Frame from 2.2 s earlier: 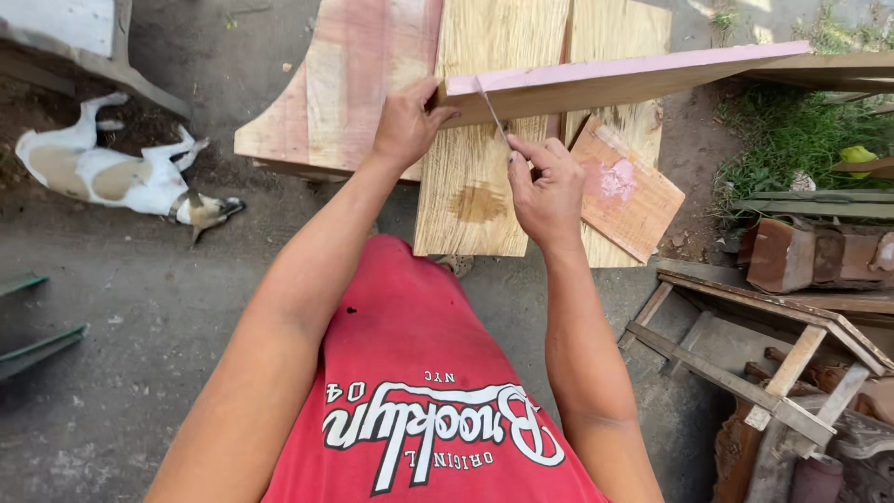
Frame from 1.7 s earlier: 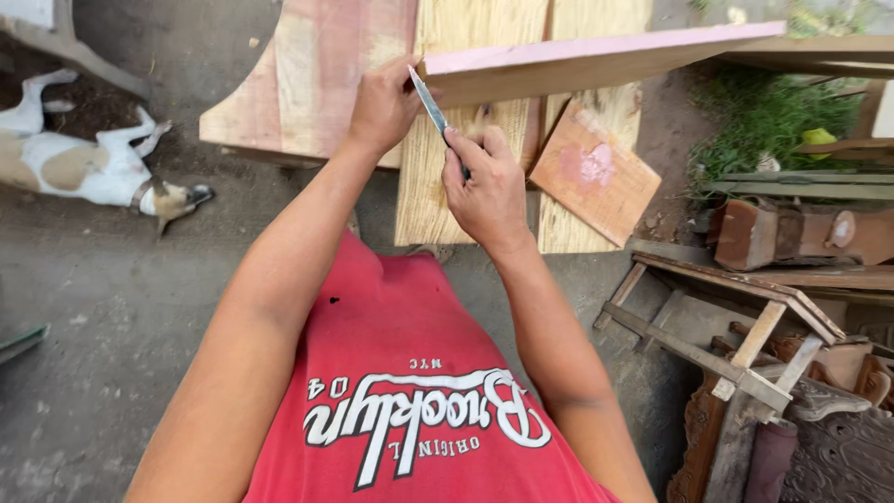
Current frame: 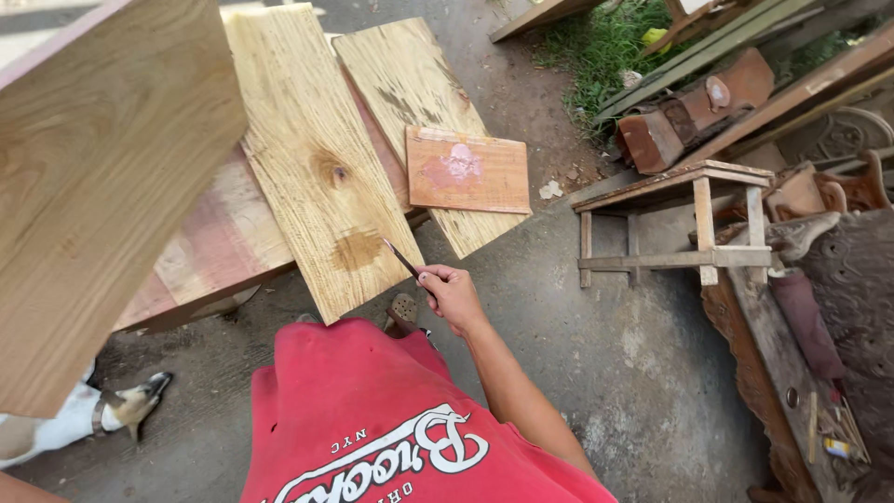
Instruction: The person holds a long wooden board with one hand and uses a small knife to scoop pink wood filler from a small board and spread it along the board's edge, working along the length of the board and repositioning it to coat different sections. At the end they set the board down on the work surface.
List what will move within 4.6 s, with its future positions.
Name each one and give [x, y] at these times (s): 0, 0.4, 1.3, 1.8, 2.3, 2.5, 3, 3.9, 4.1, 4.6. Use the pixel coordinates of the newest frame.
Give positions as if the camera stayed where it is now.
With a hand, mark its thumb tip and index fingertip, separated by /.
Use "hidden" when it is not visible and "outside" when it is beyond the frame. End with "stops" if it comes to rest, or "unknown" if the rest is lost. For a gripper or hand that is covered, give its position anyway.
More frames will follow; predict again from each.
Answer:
wooden plank with pink-coated edge: [105, 175] [19, 311] [164, 314] [161, 284] stops
wooden plank with knot and stain: [319, 161] [319, 161] [319, 161] [319, 161] [319, 161] [319, 161] [334, 190] [290, 124] [270, 140] [279, 154]
small knife with black handle: [411, 268] [412, 258] [422, 271] [440, 281] [465, 259] [485, 241] [526, 214] [493, 279] [478, 287] [481, 285]
left hand: [72, 252]/[52, 217] [102, 339]/[107, 314] [183, 361]/[85, 369] [163, 320]/[86, 314] [345, 322]/[336, 325] [329, 311]/[329, 317] [330, 285]/[316, 268] [223, 247]/[218, 204] [174, 225]/[180, 184] [136, 217]/[141, 171]
right hand: [422, 276]/[415, 271] [426, 266]/[419, 260] [435, 275]/[428, 270] [453, 292]/[448, 283] [479, 272]/[474, 263] [499, 252]/[493, 243] [535, 229]/[529, 218] [496, 294]/[495, 284] [480, 298]/[480, 287] [487, 298]/[483, 283]

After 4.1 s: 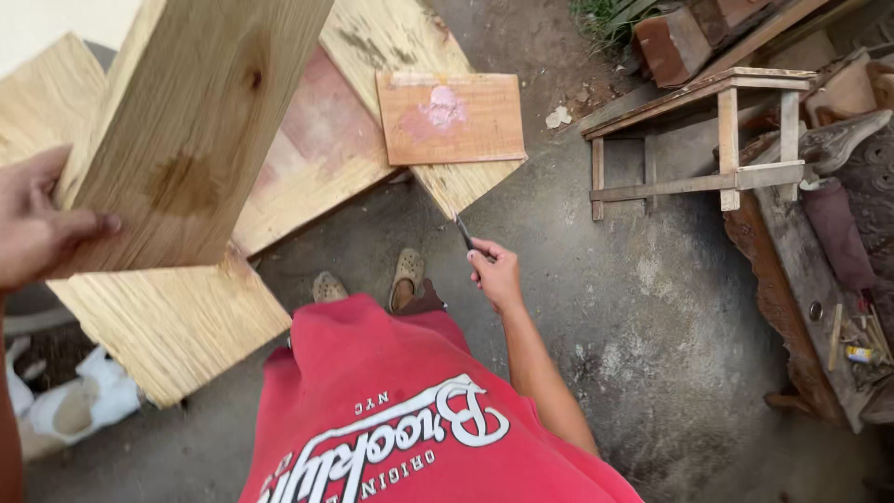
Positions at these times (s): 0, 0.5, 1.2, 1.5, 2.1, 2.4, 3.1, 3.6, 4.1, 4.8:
wooden plank with knot and stain: [203, 112] [227, 124] [175, 169] [186, 160] [190, 153] [230, 150] [235, 134] [239, 130] [246, 132] [248, 129]
small knife with black handle: [468, 240] [471, 237] [454, 134] [455, 121] [456, 122] [458, 81] [441, 34] [435, 16] [446, 13] [452, 13]
left hand: [120, 222]/[119, 175] [90, 213]/[80, 163] [114, 208]/[117, 214] [123, 184]/[134, 191] [135, 195]/[117, 200] [116, 250]/[69, 259] [122, 238]/[85, 241] [123, 234]/[92, 238] [132, 227]/[93, 232] [136, 228]/[92, 233]
right hand: [470, 252]/[470, 240] [478, 251]/[473, 235] [463, 138]/[458, 128] [460, 124]/[455, 112] [457, 123]/[450, 117] [465, 91]/[457, 81] [442, 50]/[439, 14] [455, 37]/[445, 13] [465, 26]/[455, 4] [469, 34]/[463, 13]

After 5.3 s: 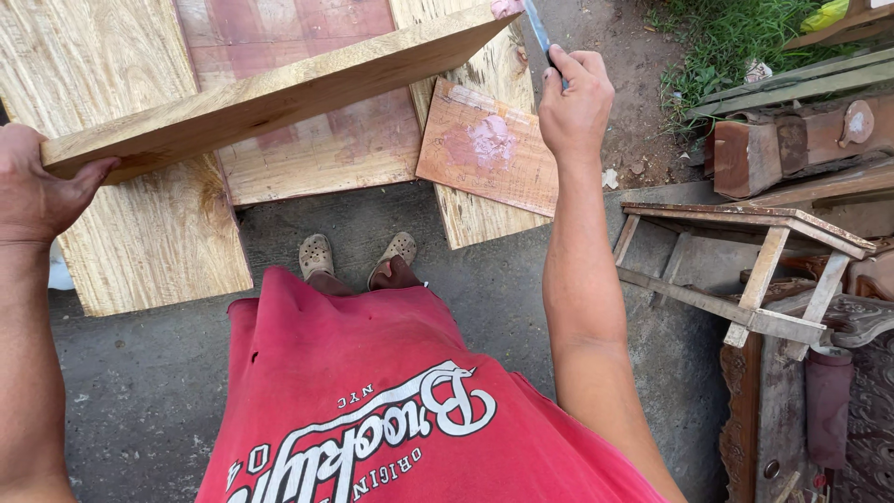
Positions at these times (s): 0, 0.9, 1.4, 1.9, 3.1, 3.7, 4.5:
wooden plank with knot and stain: [286, 91] [278, 92] [279, 99] [283, 101] [295, 118] [283, 110] [273, 104]
small knife with black handle: [545, 45] [512, 59] [533, 59] [536, 67] [523, 86] [526, 73] [457, 100]
left hand: [128, 152]/[72, 143] [123, 154]/[73, 141] [132, 153]/[94, 144] [136, 151]/[93, 139] [145, 181]/[98, 184] [138, 171]/[86, 168] [132, 154]/[92, 141]
right hand: [549, 71]/[552, 48] [516, 91]/[517, 67] [536, 89]/[540, 66] [544, 81]/[545, 62] [533, 105]/[529, 88] [536, 88]/[534, 72] [478, 120]/[471, 102]

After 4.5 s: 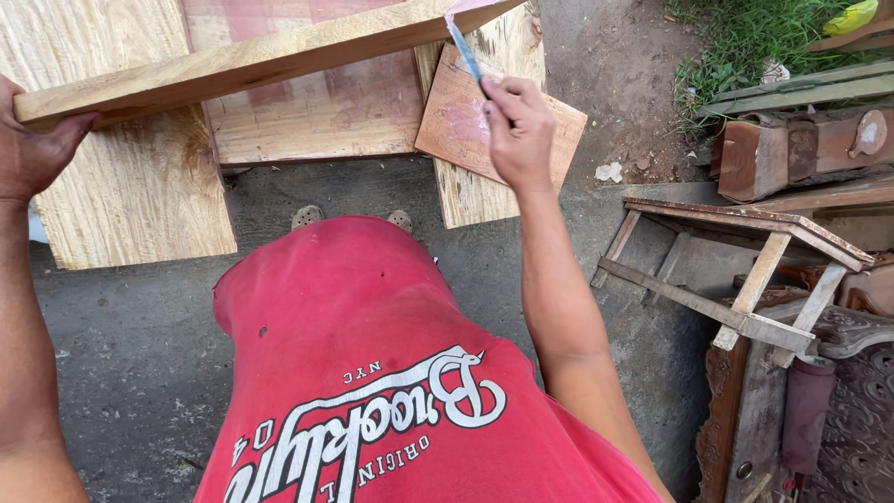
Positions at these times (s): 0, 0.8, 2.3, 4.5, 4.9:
wooden plank with knot and stain: [272, 59] [263, 55] [297, 51] [300, 43] [293, 45]
small knife with black handle: [475, 70] [457, 46] [426, 57] [499, 21] [497, 17]
left hand: [111, 101]/[64, 81] [107, 98]/[65, 75] [85, 116]/[21, 117] [120, 88]/[55, 75] [121, 85]/[70, 59]
right hand: [496, 95]/[490, 74] [473, 77]/[464, 61] [450, 83]/[443, 66] [506, 61]/[509, 33] [498, 66]/[498, 26]

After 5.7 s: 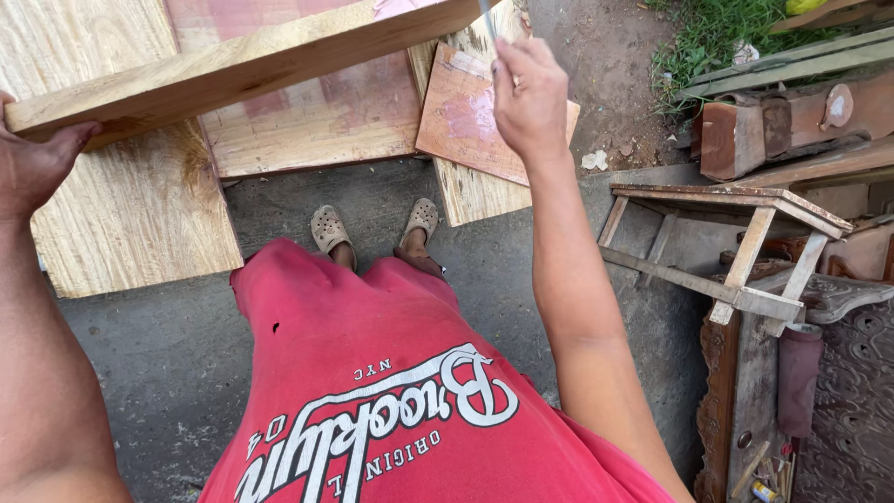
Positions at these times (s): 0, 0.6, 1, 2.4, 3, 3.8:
wooden plank with knot and stain: [258, 67] [257, 59] [254, 65] [254, 65] [250, 62] [240, 63]
small knife with black handle: [493, 34] [506, 28] [509, 29] [524, 27] [515, 25] [440, 30]
left hand: [106, 119]/[52, 95] [94, 119]/[31, 102] [95, 114]/[41, 95] [101, 112]/[60, 96] [81, 120]/[42, 109] [66, 130]/[15, 107]
right hand: [510, 57]/[508, 39] [512, 53]/[505, 19] [517, 60]/[511, 33] [533, 53]/[530, 33] [523, 53]/[516, 34] [461, 67]/[452, 46]

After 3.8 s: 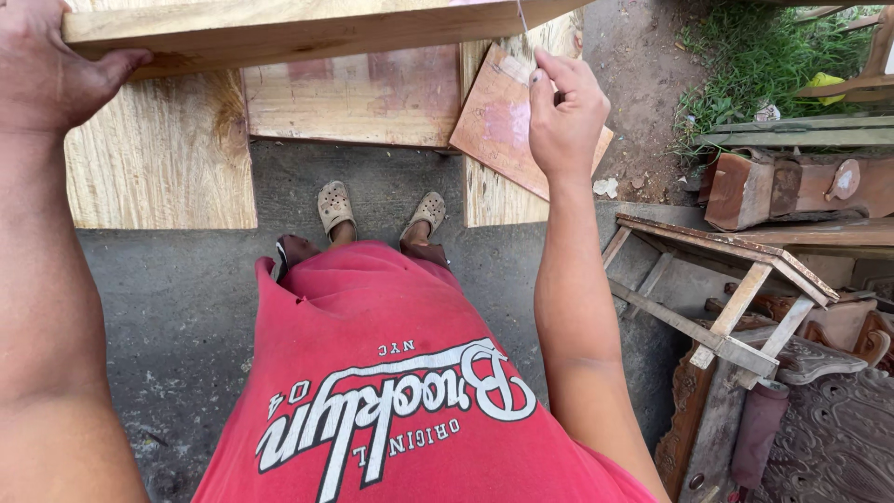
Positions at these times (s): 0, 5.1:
small knife with black handle: [528, 36] [494, 22]
right hand: [539, 76]/[536, 54] [492, 59]/[487, 43]

